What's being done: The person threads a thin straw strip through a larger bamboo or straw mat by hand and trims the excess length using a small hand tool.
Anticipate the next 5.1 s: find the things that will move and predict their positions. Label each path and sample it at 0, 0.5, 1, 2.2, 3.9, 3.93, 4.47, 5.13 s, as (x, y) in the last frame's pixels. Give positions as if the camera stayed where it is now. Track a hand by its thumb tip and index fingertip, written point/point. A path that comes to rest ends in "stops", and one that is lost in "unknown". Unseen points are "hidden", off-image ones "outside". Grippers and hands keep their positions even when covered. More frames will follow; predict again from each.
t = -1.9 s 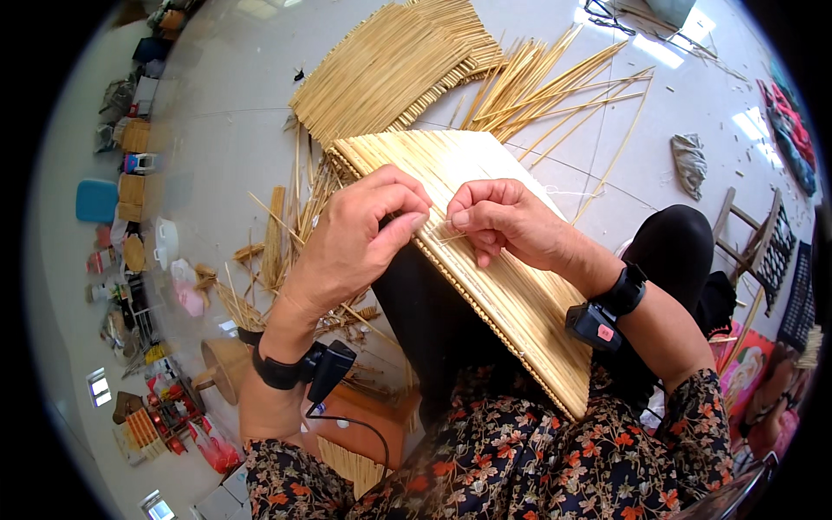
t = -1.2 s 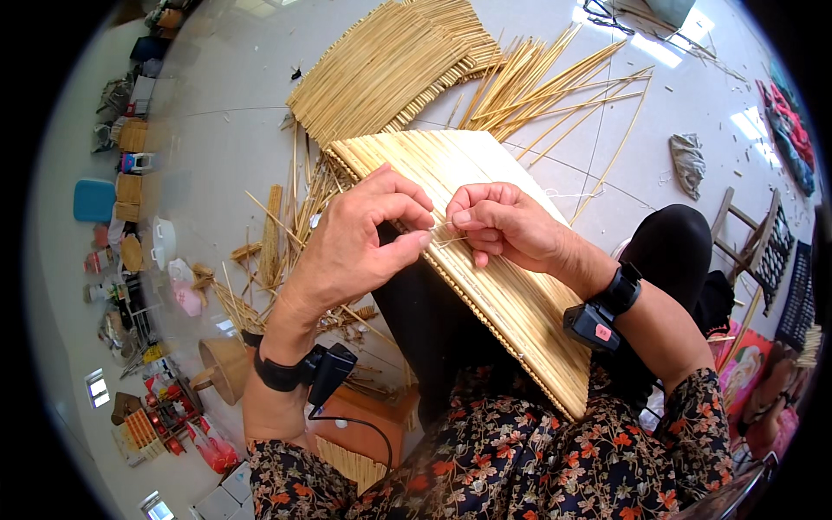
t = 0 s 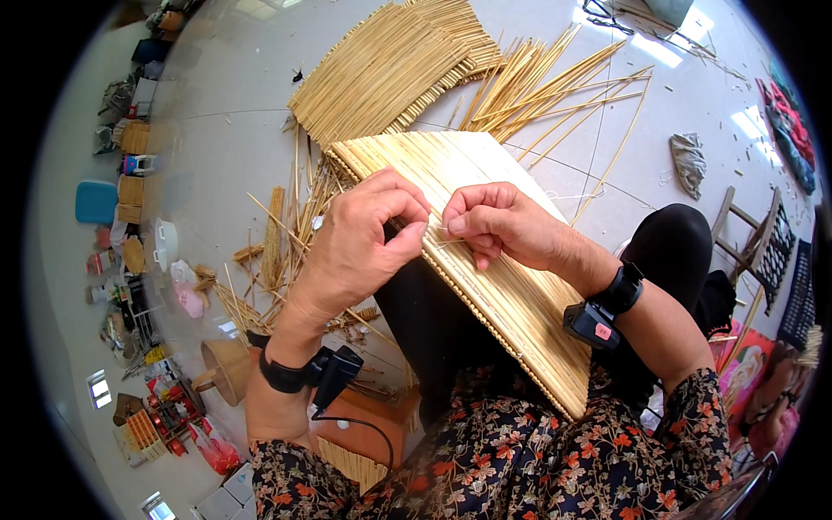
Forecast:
flat woven straw mat panel: (484, 243) (484, 244) (481, 244) (486, 244) (486, 247) (486, 248) (522, 260) (512, 257)
thin white thread: (438, 229) (438, 229) (435, 230) (440, 229) (453, 233) (456, 230) hidden hidden
left hand: (418, 228)/(416, 225) (411, 226)/(411, 224) (414, 226)/(416, 220) (425, 220)/(417, 218) (419, 217)/(421, 211) (420, 217)/(422, 211) (422, 212)/(415, 219) (413, 188)/(407, 192)
right hand: (453, 223)/(446, 229) (454, 220)/(449, 229) (455, 236)/(447, 243) (455, 233)/(453, 243) (475, 187)/(459, 180) (480, 178)/(463, 168) (704, 259)/(700, 246) (615, 344)/(621, 336)

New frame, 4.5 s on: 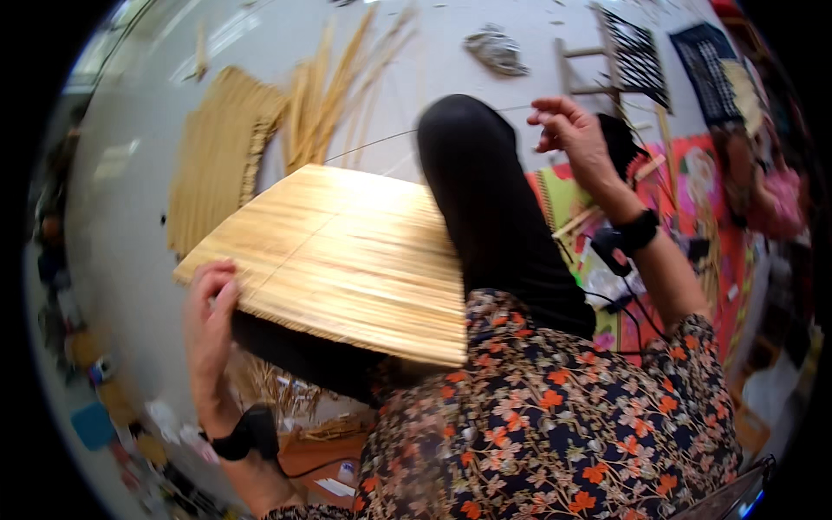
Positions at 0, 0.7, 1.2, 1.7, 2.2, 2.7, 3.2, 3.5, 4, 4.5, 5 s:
flat woven straw mat panel: (345, 260) (338, 262) (326, 268) (340, 276) (328, 273) (313, 278) (292, 270) (284, 269) (276, 271) stops
yellow and green thread snips: hidden hidden hidden (511, 223) (511, 223) (496, 179) (427, 29) (258, 248) (275, 272) (265, 278) (253, 246)
left hand: (233, 284)/(236, 291) (216, 272)/(221, 275) (196, 304)/(183, 290) (202, 306)/(193, 294) (201, 317)/(191, 306) (219, 348)/(199, 332) (222, 305)/(205, 291) (230, 305)/(212, 292) stops
right hand: (545, 120)/(533, 112) (553, 254)/(555, 242) (584, 264)/(581, 262) (576, 251)/(578, 247) (514, 234)/(519, 221) (537, 194)/(534, 191) (442, 34)/(410, 44) (258, 248)/(281, 253) (278, 280)/(296, 269) (268, 287)/(287, 274) (258, 247)/(269, 251)

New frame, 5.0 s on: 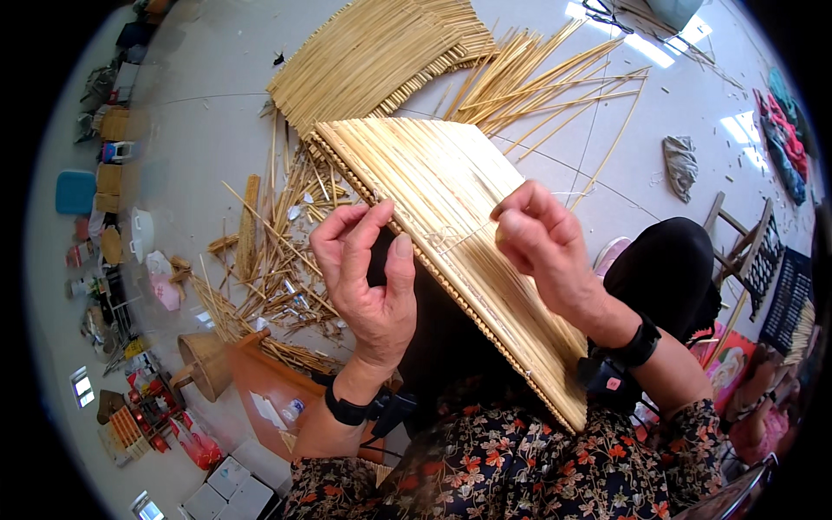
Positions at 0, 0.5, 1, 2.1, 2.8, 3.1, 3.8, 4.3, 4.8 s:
yellow and green thread snips: (499, 212) (482, 216) (466, 157) (448, 196) (442, 188) (447, 184) (445, 177) (450, 189) (447, 191)
thin white thread: (450, 240) (439, 237) (440, 212) (406, 207) (414, 225) (418, 227) (418, 223) (416, 228) (420, 230)
left hand: (403, 239)/(384, 205) (388, 222)/(385, 197) (423, 219)/(420, 202) (392, 185)/(392, 183) (383, 234)/(378, 209) (402, 231)/(402, 223) (404, 230)/(404, 228) (400, 232)/(404, 228) (408, 235)/(406, 229)
right hand: (504, 216)/(499, 224) (454, 244)/(451, 237) (439, 185)/(442, 174) (428, 221)/(423, 225) (428, 221)/(428, 231) (432, 218)/(427, 225) (431, 216)/(424, 227) (429, 228)/(428, 233) (430, 231)/(432, 236)

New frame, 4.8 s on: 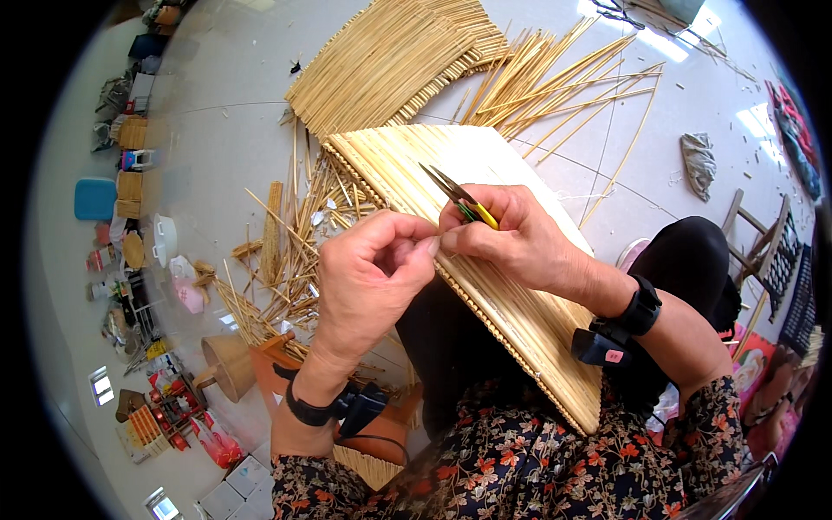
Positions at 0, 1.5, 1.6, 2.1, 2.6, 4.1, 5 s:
yellow and green thread snips: (464, 200) (459, 238) (458, 238) (458, 237) (465, 204) (719, 134) hidden
thin white thread: (439, 238) (424, 247) (424, 247) (423, 247) (490, 234) stops
left hand: (428, 243)/(426, 237) (414, 253)/(410, 251) (414, 255)/(412, 252) (415, 256)/(413, 253) (415, 254)/(413, 253) (398, 244)/(400, 245) (435, 297)/(434, 278)
right hand: (449, 239)/(451, 244) (462, 257)/(468, 229) (459, 258)/(468, 230) (458, 258)/(471, 233) (471, 208)/(472, 226) (732, 125)/(699, 122) (743, 231)/(738, 221)

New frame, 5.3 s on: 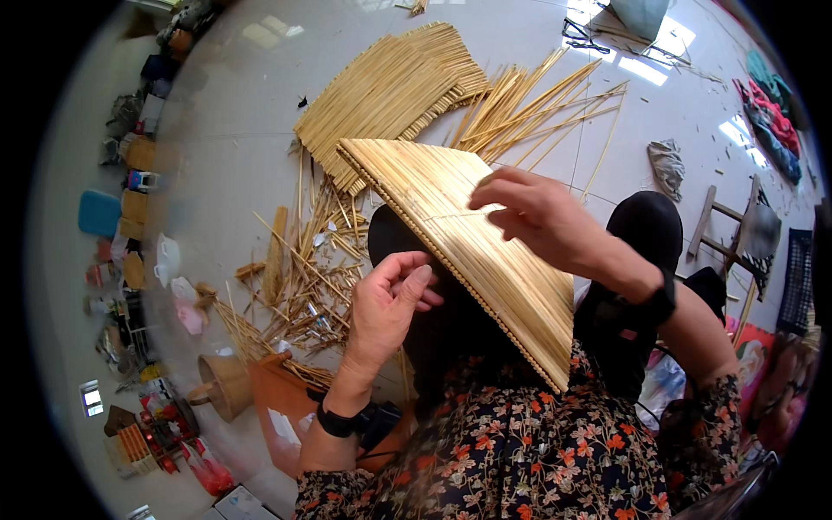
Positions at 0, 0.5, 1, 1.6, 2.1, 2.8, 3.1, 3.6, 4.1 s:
flat woven straw mat panel: (477, 237) (521, 188) (625, 135) (492, 216) (507, 218) (498, 204) (502, 203) (492, 199) (492, 199)
thin white thread: (455, 216) hidden hidden hidden hidden (664, 318) (669, 281) (647, 256) (667, 284)
left hand: (426, 269)/(426, 259) (509, 247)/(502, 187) (656, 334)/(717, 276) (538, 374)/(594, 317) (488, 394)/(541, 384) (479, 383)/(523, 369) (491, 374)/(541, 364) (502, 373)/(539, 360) (501, 371)/(539, 365)
right hand: (493, 219)/(475, 205) (536, 231)/(528, 174) (700, 283)/(711, 234) (578, 335)/(580, 286) (580, 297)/(600, 248) (718, 368)/(710, 357) (734, 306)/(728, 306) (615, 343)/(619, 341) (737, 308)/(735, 306)

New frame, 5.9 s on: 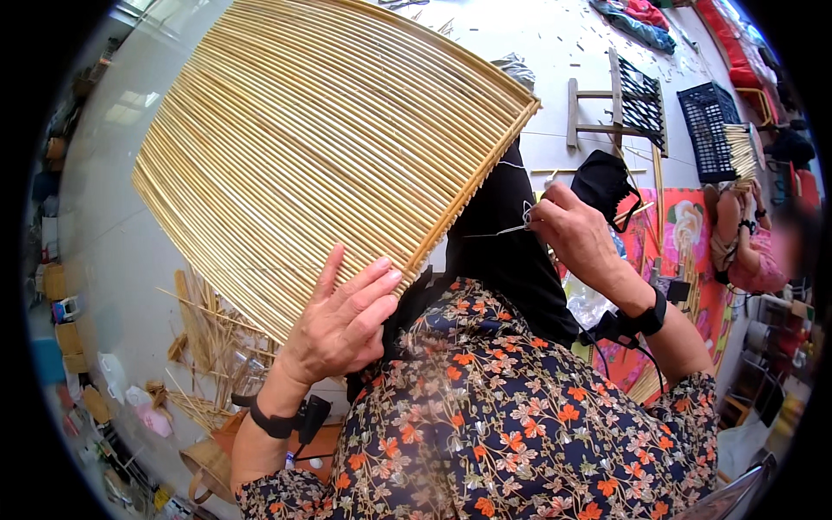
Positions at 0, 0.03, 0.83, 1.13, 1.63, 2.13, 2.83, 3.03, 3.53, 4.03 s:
flat woven straw mat panel: (325, 149) (323, 150) (338, 161) (337, 166) (334, 166) (331, 166) (330, 170) (330, 170) (335, 164) (344, 160)
thin white thread: (528, 211) (528, 211) hidden hidden hidden hidden hidden hidden (458, 263) (453, 266)
metal sewing needle: (507, 230) (508, 231) hidden hidden hidden hidden hidden hidden (465, 280) (451, 279)
left hand: (372, 316)/(394, 302) (373, 317)/(394, 302) (403, 303)/(427, 265) (403, 294)/(430, 265) (406, 293)/(430, 263) (405, 291)/(429, 262) (401, 290)/(430, 262) (397, 290)/(430, 262) (415, 293)/(425, 265) (448, 260)/(449, 249)
right hand: (535, 225)/(540, 218) (534, 225)/(539, 215) (491, 235)/(475, 228) (494, 240)/(472, 233) (489, 238)/(474, 234) (471, 243)/(467, 242) (476, 238)/(475, 235) (470, 241)/(465, 238) (480, 272)/(474, 272) (478, 278)/(462, 272)

